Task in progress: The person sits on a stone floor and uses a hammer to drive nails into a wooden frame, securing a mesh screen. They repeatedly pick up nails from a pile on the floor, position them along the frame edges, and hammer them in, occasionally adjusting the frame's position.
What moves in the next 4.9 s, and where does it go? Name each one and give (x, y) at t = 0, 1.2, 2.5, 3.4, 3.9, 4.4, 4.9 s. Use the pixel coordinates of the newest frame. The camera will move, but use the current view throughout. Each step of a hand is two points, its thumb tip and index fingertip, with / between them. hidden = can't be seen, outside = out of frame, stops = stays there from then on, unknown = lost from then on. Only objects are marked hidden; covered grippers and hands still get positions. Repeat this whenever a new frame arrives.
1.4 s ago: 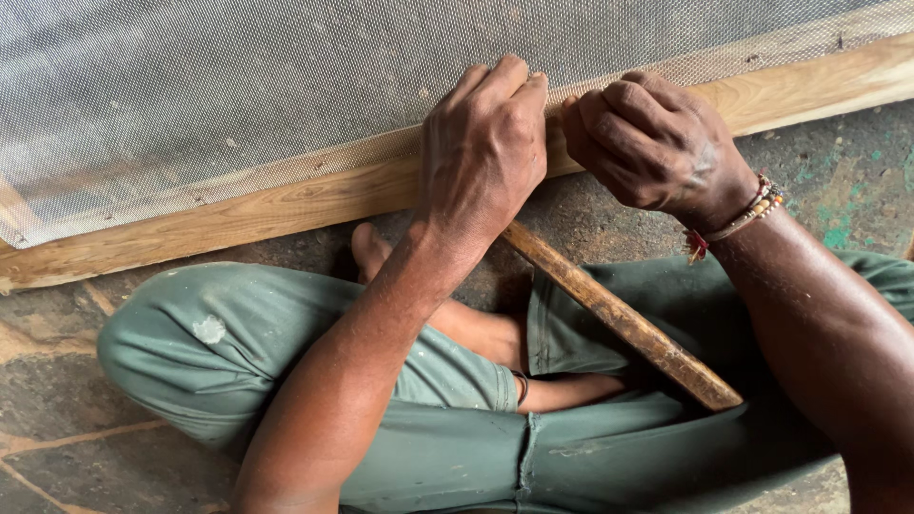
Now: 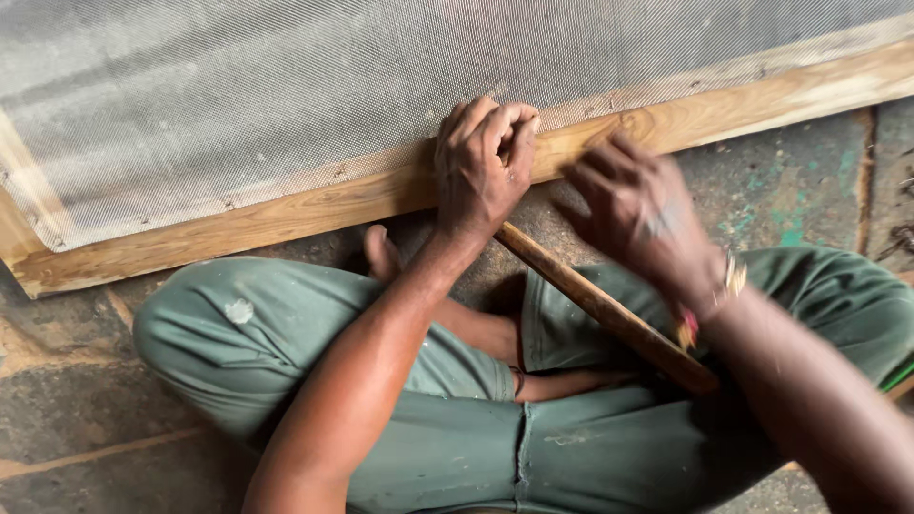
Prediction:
hammer with wooden handle: (583, 291) (595, 153) (615, 160) (586, 152) (592, 140) (599, 159) (597, 182)
left hand: (533, 118)/(529, 117) (534, 121)/(525, 119) (464, 80)/(446, 45) (458, 78)/(443, 48) stops
right hand: (557, 204)/(561, 172) (613, 232)/(616, 180) (613, 238)/(630, 191) (617, 217)/(614, 158) (637, 210)/(612, 174) (620, 228)/(612, 196) (631, 254)/(626, 200)

